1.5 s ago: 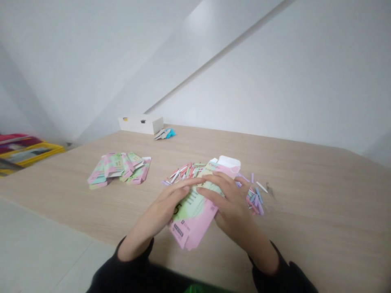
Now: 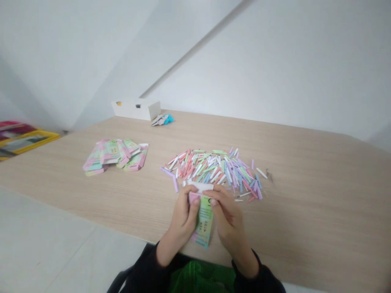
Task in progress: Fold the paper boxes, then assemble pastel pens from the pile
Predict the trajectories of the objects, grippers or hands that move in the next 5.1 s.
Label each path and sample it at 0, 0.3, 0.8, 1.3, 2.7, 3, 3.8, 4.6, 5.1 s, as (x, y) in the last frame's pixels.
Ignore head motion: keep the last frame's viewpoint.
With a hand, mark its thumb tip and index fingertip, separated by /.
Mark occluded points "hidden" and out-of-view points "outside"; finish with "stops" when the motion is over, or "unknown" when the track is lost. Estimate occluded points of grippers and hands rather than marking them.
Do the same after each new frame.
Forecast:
pink and green paper box: (202, 216) (203, 211) (200, 212) (203, 211) (199, 213) (193, 204) (189, 134) (187, 138) (187, 138)
left hand: (197, 198)/(197, 190) (210, 211)/(199, 185) (208, 215)/(197, 190) (210, 215)/(199, 185) (204, 213)/(199, 198) (198, 205)/(187, 183) (141, 184)/(143, 190) (134, 166)/(132, 167) (142, 164)/(131, 160)
right hand: (214, 198)/(202, 193) (211, 194)/(198, 184) (207, 200)/(203, 187) (206, 195)/(199, 192) (207, 215)/(204, 206) (206, 208)/(196, 194) (189, 140)/(190, 135) (192, 132)/(188, 132) (237, 183)/(231, 184)

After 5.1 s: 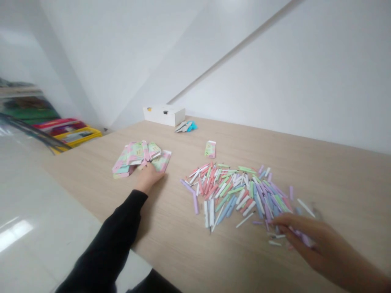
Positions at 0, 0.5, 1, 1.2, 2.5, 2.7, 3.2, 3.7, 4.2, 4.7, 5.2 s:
pink and green paper box: (161, 164) (202, 195) (263, 261) (244, 251) (232, 254) (226, 270) (224, 280) (223, 287) outside (237, 228) (225, 149)
left hand: (164, 172)/(153, 167) (200, 210)/(194, 179) (226, 244)/(227, 213) (245, 245)/(230, 210) (225, 252)/(223, 227) (228, 252)/(219, 221) (232, 263)/(231, 222) (231, 272)/(239, 232) (222, 262)/(229, 240) (190, 232)/(196, 206) (151, 207)/(155, 208)
right hand: (281, 228)/(271, 226) (256, 251)/(241, 231) (254, 249)/(266, 226) (241, 253)/(258, 221) (256, 240)/(240, 231) (246, 243)/(236, 238) (252, 243)/(242, 238) (255, 264)/(249, 264) (249, 283)/(239, 261) (258, 233)/(247, 213) (222, 153)/(223, 148)

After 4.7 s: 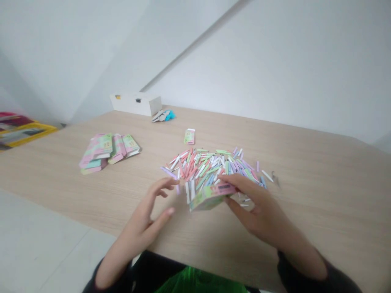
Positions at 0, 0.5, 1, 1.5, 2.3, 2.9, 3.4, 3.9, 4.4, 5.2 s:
pink and green paper box: (212, 195) (204, 136) (197, 138) stops
pink and green paper box: (131, 145) (131, 145) (131, 145) (129, 144) (139, 183) (217, 222) (216, 219) (212, 228) (212, 224) (212, 243)
left hand: (170, 205)/(173, 182) (130, 195)/(135, 195) (130, 196)/(135, 198) (127, 195)/(133, 199) (144, 190)/(161, 169) (213, 229)/(219, 202) (219, 224)/(197, 195) (204, 219)/(203, 217) (204, 223)/(197, 209) (208, 229)/(215, 212)
right hand: (226, 194)/(217, 179) (201, 138)/(202, 134) (185, 135)/(181, 133) (132, 147)/(136, 144) (183, 189)/(181, 187) (217, 228)/(222, 198) (221, 221)/(232, 200) (221, 217)/(216, 212) (215, 224)/(208, 209) (219, 236)/(205, 217)

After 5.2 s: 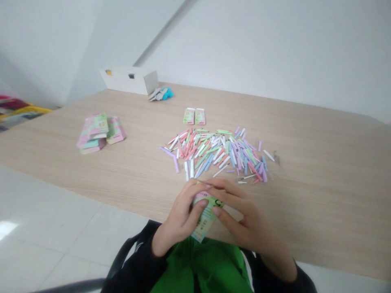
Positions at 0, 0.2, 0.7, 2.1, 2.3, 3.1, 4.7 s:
pink and green paper box: (205, 213) (205, 212) (224, 115) (210, 117) stops
pink and green paper box: (115, 130) (115, 130) (115, 130) (115, 130) (116, 129) (118, 127) (195, 191)
left hand: (204, 202)/(211, 187) (202, 200)/(205, 186) (147, 170)/(153, 168) (142, 175)/(148, 179) stops
right hand: (215, 208)/(200, 190) (213, 205)/(209, 188) (237, 120)/(235, 115) (131, 131)/(131, 131) unknown

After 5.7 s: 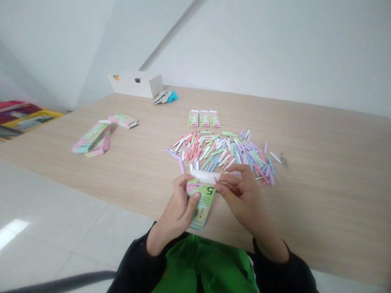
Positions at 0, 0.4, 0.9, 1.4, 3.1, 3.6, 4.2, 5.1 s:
pink and green paper box: (201, 200) (201, 201) (201, 205) (199, 214) (223, 118) stops
pink and green paper box: (92, 136) (92, 136) (92, 136) (92, 136) (92, 136) (92, 133) (146, 138) (209, 194)
left hand: (196, 193)/(191, 178) (196, 195)/(192, 181) (198, 198)/(193, 181) (196, 201)/(195, 180) (107, 174)/(109, 175) (100, 132)/(86, 133) (127, 150)/(148, 135) (209, 201)/(206, 195)
right hand: (216, 185)/(221, 177) (216, 186)/(219, 179) (211, 184)/(206, 183) (214, 199)/(207, 192) (229, 122)/(225, 123) unknown

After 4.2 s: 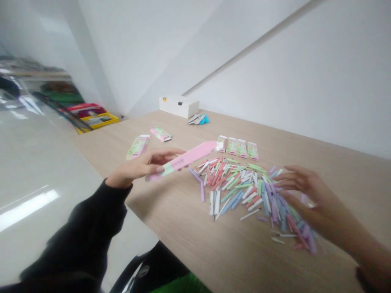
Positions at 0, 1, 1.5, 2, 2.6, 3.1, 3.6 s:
pink and green paper box: (183, 160) (235, 241) (241, 249) (239, 249) (242, 251) (244, 255) (247, 261)
left hand: (170, 171)/(184, 158) (231, 248)/(230, 239) (241, 256)/(230, 210) (230, 244)/(228, 223) (233, 254)/(234, 245) (232, 251)/(238, 241) (237, 259)/(245, 239)
right hand: (283, 190)/(280, 175) (246, 241)/(238, 217) (251, 247)/(256, 229) (255, 244)/(251, 237) (260, 248)/(266, 239) (253, 258)/(249, 240) (258, 261)/(248, 251)

